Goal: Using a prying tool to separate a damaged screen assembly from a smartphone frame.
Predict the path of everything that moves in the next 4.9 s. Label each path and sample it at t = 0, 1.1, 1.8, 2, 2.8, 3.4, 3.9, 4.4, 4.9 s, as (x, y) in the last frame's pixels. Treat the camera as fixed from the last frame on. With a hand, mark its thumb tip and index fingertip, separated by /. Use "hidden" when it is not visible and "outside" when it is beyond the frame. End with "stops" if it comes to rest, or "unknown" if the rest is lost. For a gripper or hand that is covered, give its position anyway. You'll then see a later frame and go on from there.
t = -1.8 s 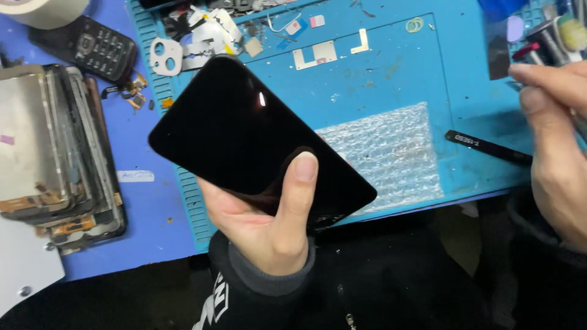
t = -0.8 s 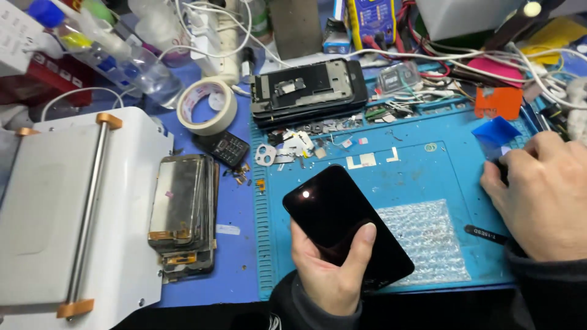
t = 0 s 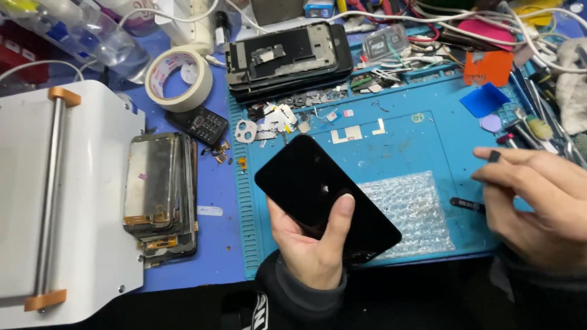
black smartphone screen assembly: (327, 200) (318, 180) (321, 193) (324, 194) (325, 189) (324, 183) (325, 185) (323, 183) (319, 186)
thin dark plastic prying strip: (494, 159) (401, 189) (395, 201) (395, 200) (425, 192) (435, 187) (425, 199) (419, 188) (400, 201)
left hand: (349, 197)/(312, 170) (349, 189)/(306, 163) (360, 206)/(321, 179) (361, 207)/(325, 185) (362, 203)/(314, 181) (360, 198)/(306, 176) (359, 197)/(306, 175) (345, 187)/(304, 161) (356, 199)/(298, 178)
right hand: (493, 165)/(488, 166) (385, 195)/(397, 189) (386, 198)/(391, 189) (390, 205)/(392, 196) (435, 172)/(404, 176) (467, 168)/(470, 156) (486, 181)/(450, 176) (416, 191)/(402, 170) (395, 201)/(400, 192)

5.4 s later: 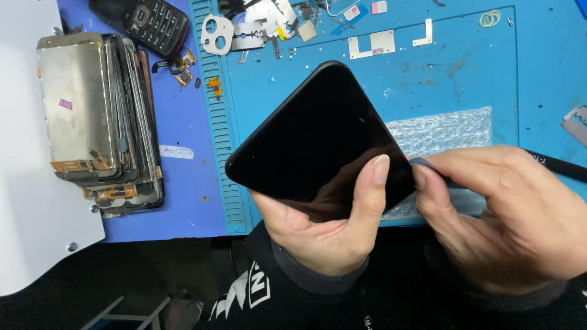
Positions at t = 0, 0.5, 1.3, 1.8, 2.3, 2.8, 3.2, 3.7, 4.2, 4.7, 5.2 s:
black smartphone screen assembly: (323, 148) (326, 155) (352, 159) (372, 169) (365, 174) (349, 173) (347, 172) (352, 177) (356, 180) (358, 182) (353, 181)
thin dark plastic prying strip: (435, 173) (431, 187) (440, 193) (464, 172) (468, 172) (441, 184) (436, 193) (438, 197) (445, 184) (458, 181) (450, 200)
left hand: (380, 170)/(292, 138) (381, 170)/(342, 139) (396, 181)/(370, 154) (407, 193)/(395, 167) (408, 192)/(398, 177) (372, 175)/(352, 155) (378, 175)/(367, 165) (381, 180)/(371, 175) (385, 182)/(375, 181) (389, 182)/(375, 171) (382, 179)/(370, 172)
right hand: (425, 167)/(440, 154) (417, 167)/(428, 155) (429, 158)/(444, 154) (426, 159)/(429, 173) (434, 137)/(442, 159) (419, 163)/(430, 143) (412, 174)/(424, 155) (412, 168)/(424, 160) (411, 171)/(412, 174) (418, 145)/(412, 156) (419, 180)/(432, 156)

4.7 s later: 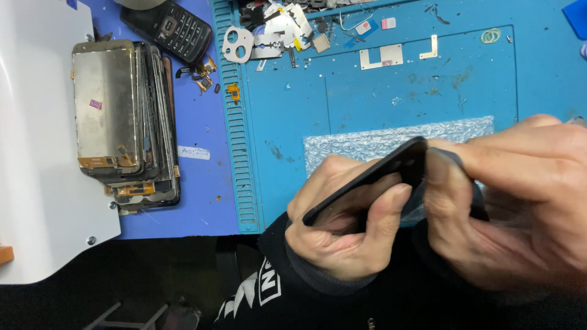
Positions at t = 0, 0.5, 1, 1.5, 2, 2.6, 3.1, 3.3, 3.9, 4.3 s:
black smartphone screen assembly: (371, 183) (366, 182) (377, 185) (380, 186) (378, 186) (375, 175) (369, 168) (360, 171) (366, 187) (373, 177)
thin dark plastic prying strip: (470, 183) (460, 202) (469, 205) (469, 209) (465, 213) (460, 220) (460, 218) (458, 212) (466, 195) (468, 222)
left hand: (401, 184)/(387, 173) (394, 181)/(383, 173) (404, 184)/(391, 164) (416, 185)/(401, 159) (412, 185)/(398, 169) (409, 177)/(393, 165) (411, 180)/(378, 143) (405, 179)/(382, 152) (414, 189)/(397, 168) (422, 186)/(404, 173)
right hand: (431, 149)/(425, 159) (429, 183)/(445, 159) (438, 180)/(455, 161) (436, 172)/(455, 162) (432, 177)/(451, 170) (432, 186)/(440, 180) (430, 183)/(441, 177) (428, 173)/(439, 165) (439, 162)/(454, 153) (435, 197)/(447, 185)

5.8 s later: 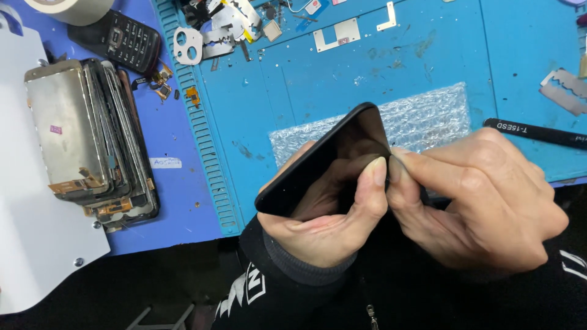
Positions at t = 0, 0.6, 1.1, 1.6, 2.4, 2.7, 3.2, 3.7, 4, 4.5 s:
black smartphone screen assembly: (330, 165) (338, 181) (338, 166) (340, 172) (338, 167) (337, 163) (338, 166) (339, 168) (330, 162) (332, 164)
thin dark plastic prying strip: (429, 195) (442, 211) (430, 199) (438, 208) (435, 211) (432, 209) (437, 211) (439, 211) (435, 203) (486, 172)
left hand: (384, 171)/(365, 145) (388, 185)/(345, 147) (383, 161)/(371, 142) (390, 172)/(378, 154) (386, 168)/(372, 139) (387, 167)/(372, 135) (391, 170)/(377, 143) (393, 173)/(377, 149) (389, 170)/(372, 147) (382, 172)/(359, 141)
right hand: (397, 153)/(407, 147) (411, 147)/(427, 151) (402, 171)/(411, 162) (403, 165)/(416, 160) (405, 169)/(418, 166) (405, 176)/(416, 170) (406, 165)/(419, 161) (408, 164)/(421, 163) (413, 155)/(422, 155) (454, 139)/(471, 127)

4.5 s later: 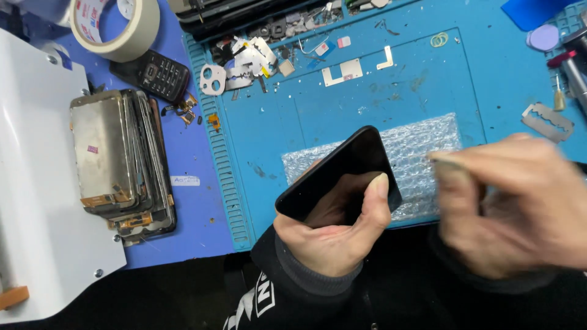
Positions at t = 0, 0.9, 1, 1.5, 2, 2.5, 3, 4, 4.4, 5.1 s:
black smartphone screen assembly: (341, 182) (311, 185) (320, 190) (348, 202) (352, 202) (342, 193) (338, 197) (329, 191) (332, 198) (378, 185)
thin dark plastic prying strip: (477, 191) (456, 226) (473, 239) (507, 258) (552, 241) (515, 229) (508, 232) (498, 176) (519, 193) (580, 159)
left hand: (385, 189)/(365, 162) (298, 190)/(291, 145) (301, 226)/(276, 125) (340, 287)/(295, 171) (345, 239)/(306, 161) (381, 276)/(304, 147) (364, 242)/(303, 116) (358, 244)/(303, 122) (348, 262)/(307, 127) outside/(285, 138)
right hand: (448, 162)/(461, 151) (400, 207)/(409, 179) (430, 197)/(435, 174) (466, 230)/(470, 191) (487, 216)/(497, 204) (458, 206)/(467, 178) (457, 212)/(457, 185) (478, 167)/(492, 169) (448, 194)/(481, 154) (485, 159)/(475, 147)

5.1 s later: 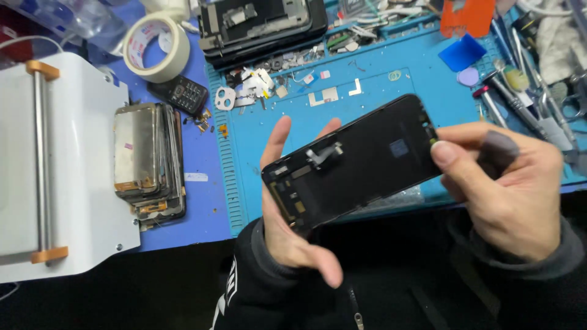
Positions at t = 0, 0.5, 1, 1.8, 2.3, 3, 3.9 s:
black smartphone screen assembly: (353, 163) (370, 178) (363, 192) (382, 212) (384, 218) (392, 221) (424, 200)
thin dark plastic prying strip: (498, 151) (461, 189) (473, 221) (487, 257) (471, 251) (495, 263) (485, 212)
left hand: (327, 281)/(285, 123) (366, 189)/(350, 127) (380, 191)/(372, 170) (395, 221)/(378, 195) (403, 225)/(387, 201) (401, 231)/(394, 203) (437, 263)/(405, 136)
right hand: (435, 152)/(430, 144) (408, 162)/(417, 147) (488, 168)/(464, 176) (474, 254)/(478, 230) (461, 227)/(473, 222) (479, 248)/(494, 238) (488, 206)/(478, 198)

